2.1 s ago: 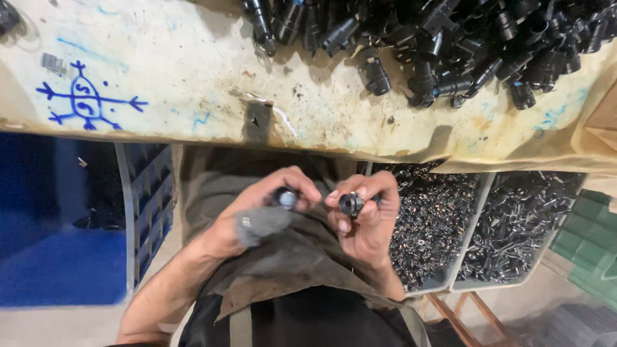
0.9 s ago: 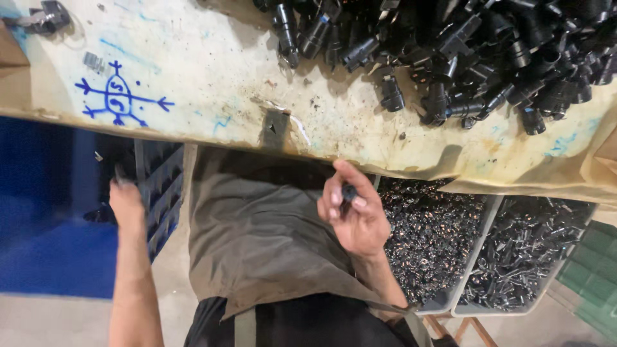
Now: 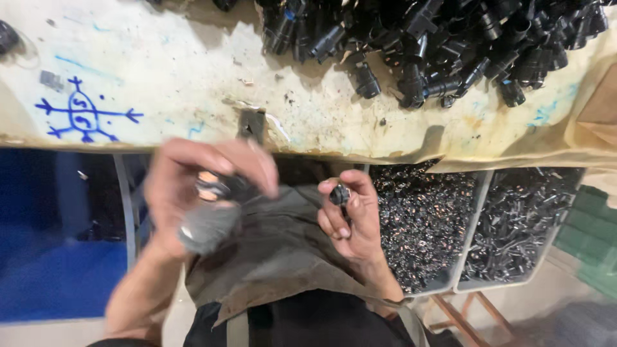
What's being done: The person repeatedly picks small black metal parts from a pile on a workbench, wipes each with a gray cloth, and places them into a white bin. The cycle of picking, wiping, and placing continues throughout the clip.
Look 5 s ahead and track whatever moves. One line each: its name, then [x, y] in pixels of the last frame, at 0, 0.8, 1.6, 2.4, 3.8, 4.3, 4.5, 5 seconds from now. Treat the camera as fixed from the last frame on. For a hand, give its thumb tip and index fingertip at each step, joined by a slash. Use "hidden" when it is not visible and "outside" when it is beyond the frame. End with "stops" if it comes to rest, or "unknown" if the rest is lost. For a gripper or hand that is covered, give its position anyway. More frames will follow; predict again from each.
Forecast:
black lock barrel: hidden hidden hidden [191, 99] [192, 203] hidden hidden hidden
black lock barrel with keys: hidden hidden hidden [146, 55] [146, 55] [146, 55] [146, 55] [274, 197]
small round black switch insert: [339, 195] [371, 184] [366, 208] [339, 194] [328, 182] [333, 186] [322, 184] [331, 208]
left hand: [253, 202]/[233, 168] [159, 189]/[158, 188] [210, 11]/outside [86, 58]/[129, 81] [69, 162]/[100, 152] [55, 179]/[39, 174] [155, 126]/[90, 104] [294, 208]/[288, 180]
right hand: [360, 199]/[351, 181] [384, 182]/[372, 176] [385, 203]/[371, 196] [354, 190]/[342, 184] [343, 179]/[326, 170] [347, 180]/[332, 173] [337, 180]/[325, 172] [345, 216]/[364, 198]

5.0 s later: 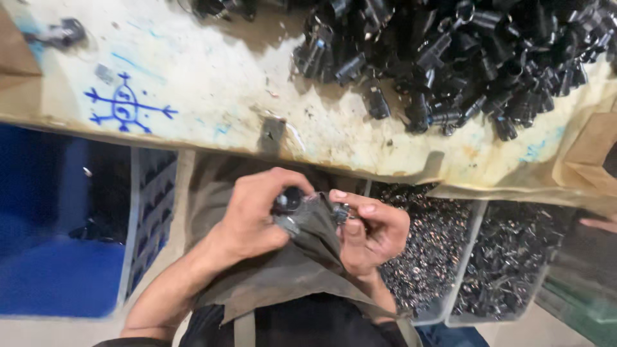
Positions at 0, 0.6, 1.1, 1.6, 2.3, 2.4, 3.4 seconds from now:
black lock barrel with keys: [287, 200] [297, 214] [93, 179] hidden hidden hidden hidden
black lock barrel: hidden hidden hidden hidden [273, 142] [302, 195] [112, 180]
small round black switch insert: hidden hidden [344, 196] [358, 213] [358, 206] [357, 209] hidden
left hand: [306, 210]/[305, 181] [280, 245]/[309, 174] [117, 161]/[90, 155] [280, 25]/[285, 6] [307, 148]/[293, 123] [320, 205]/[316, 184] [126, 161]/[104, 158]
right hand: [354, 220]/[372, 206] [293, 230]/[288, 219] [358, 187]/[336, 187] [374, 220]/[355, 192] [375, 213]/[373, 201] [367, 219]/[374, 204] [268, 61]/[285, 20]

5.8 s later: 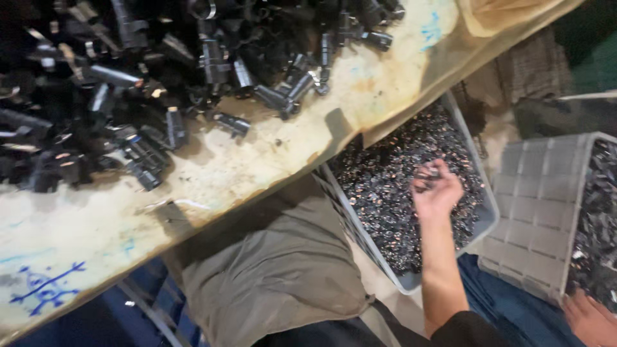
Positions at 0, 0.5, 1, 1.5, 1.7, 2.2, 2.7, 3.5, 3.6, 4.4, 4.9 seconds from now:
black lock barrel: [232, 123] [219, 174] [202, 240] [253, 261] [244, 262] hidden hidden [117, 320] hidden hidden hidden
black lock barrel: hidden hidden hidden hidden hidden hidden hidden hidden hidden [212, 260] [233, 264]
small round black switch insert: hidden hidden [303, 212] [269, 238] [262, 244] hidden hidden hidden hidden hidden hidden
small round black switch insert: hidden hidden hidden hidden hidden hidden hidden [249, 218] [254, 221] [265, 233] hidden
right hand: [445, 161]/[439, 157] [419, 166]/[403, 167] [318, 208]/[299, 202] [280, 239]/[269, 225] [275, 248]/[271, 238] [271, 278]/[268, 266] [265, 278]/[257, 271] [261, 206]/[233, 204] [265, 210]/[234, 210] [277, 237]/[270, 220] [239, 262]/[236, 259]

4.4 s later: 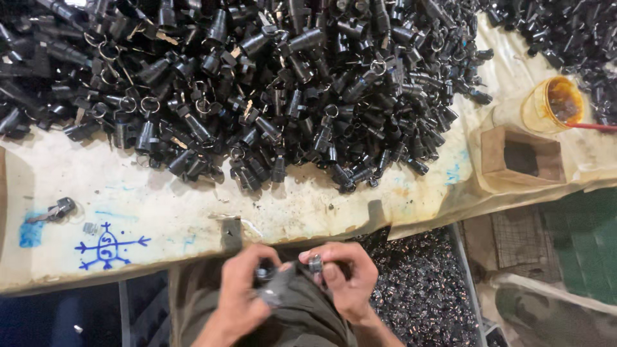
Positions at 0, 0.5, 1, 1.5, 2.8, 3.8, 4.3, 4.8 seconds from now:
black lock barrel: [264, 271] [279, 281] [197, 304] hidden hidden hidden hidden hidden
black lock barrel: hidden hidden hidden hidden [277, 280] [112, 315] hidden hidden
black lock barrel: hidden hidden hidden hidden [252, 175] [252, 175] [250, 213] [248, 264]
small round black switch insert: hidden hidden hidden hidden hidden [302, 256] [319, 253] [311, 258]
left hand: [281, 271]/[274, 254] [286, 292]/[289, 235] [203, 308]/[193, 264] [216, 252]/[203, 227] [290, 290]/[287, 263] [131, 304]/[106, 298] [251, 181]/[260, 161] [220, 265]/[257, 268]
right hand: [324, 269]/[322, 254] [282, 282]/[287, 275] [284, 285]/[278, 275] [305, 259]/[294, 262] [300, 268]/[303, 258] [313, 249]/[294, 242] [330, 248]/[314, 242] [324, 255]/[313, 245]

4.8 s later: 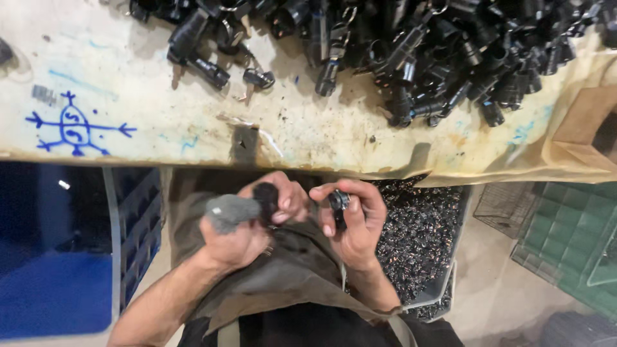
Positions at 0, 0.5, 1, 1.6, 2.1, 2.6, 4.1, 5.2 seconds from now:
black lock barrel: [265, 198] [293, 217] hidden hidden hidden hidden hidden hidden
black lock barrel: [188, 34] [188, 34] [188, 34] [188, 34] [97, 112] outside hidden hidden
black lock barrel: [210, 72] [210, 72] [210, 72] [210, 72] [210, 72] [210, 72] [285, 214] hidden
small round black switch insert: hidden hidden hidden [340, 208] [338, 207] [331, 194] [314, 222] hidden
left hand: [233, 199]/[276, 204] [292, 241]/[307, 166] [284, 242]/[323, 178] [131, 178]/[84, 169] [213, 82]/[228, 57] [33, 197]/[1, 183] [300, 231]/[299, 177] [278, 269]/[308, 185]
right hand: [355, 202]/[344, 185] [303, 223]/[309, 213] [302, 230]/[303, 221] [355, 185]/[336, 175] [352, 212]/[331, 201] [342, 193]/[325, 186] [324, 226]/[332, 215] [293, 245]/[288, 238]

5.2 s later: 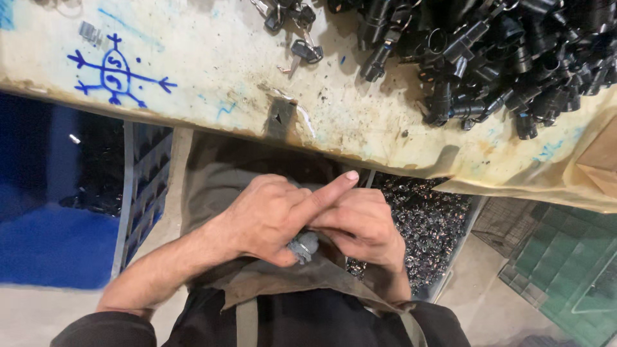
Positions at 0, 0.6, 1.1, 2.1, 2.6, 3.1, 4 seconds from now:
black lock barrel: hidden hidden hidden [300, 221] [96, 152] hidden hidden
small round black switch insert: hidden [339, 187] [376, 188] hidden hidden hidden hidden
small round black switch insert: hidden hidden hidden hidden [347, 186] [371, 200] hidden
left hand: [295, 248]/[342, 168] [121, 134]/[83, 118] outside [284, 242]/[326, 167] [118, 120]/[86, 104] outside [305, 240]/[357, 166]
right hand: [315, 227]/[314, 218] [356, 183]/[333, 171] [384, 197]/[381, 173] [307, 228]/[301, 213] [363, 183]/[340, 171] [386, 204]/[378, 190] [322, 218]/[324, 209]

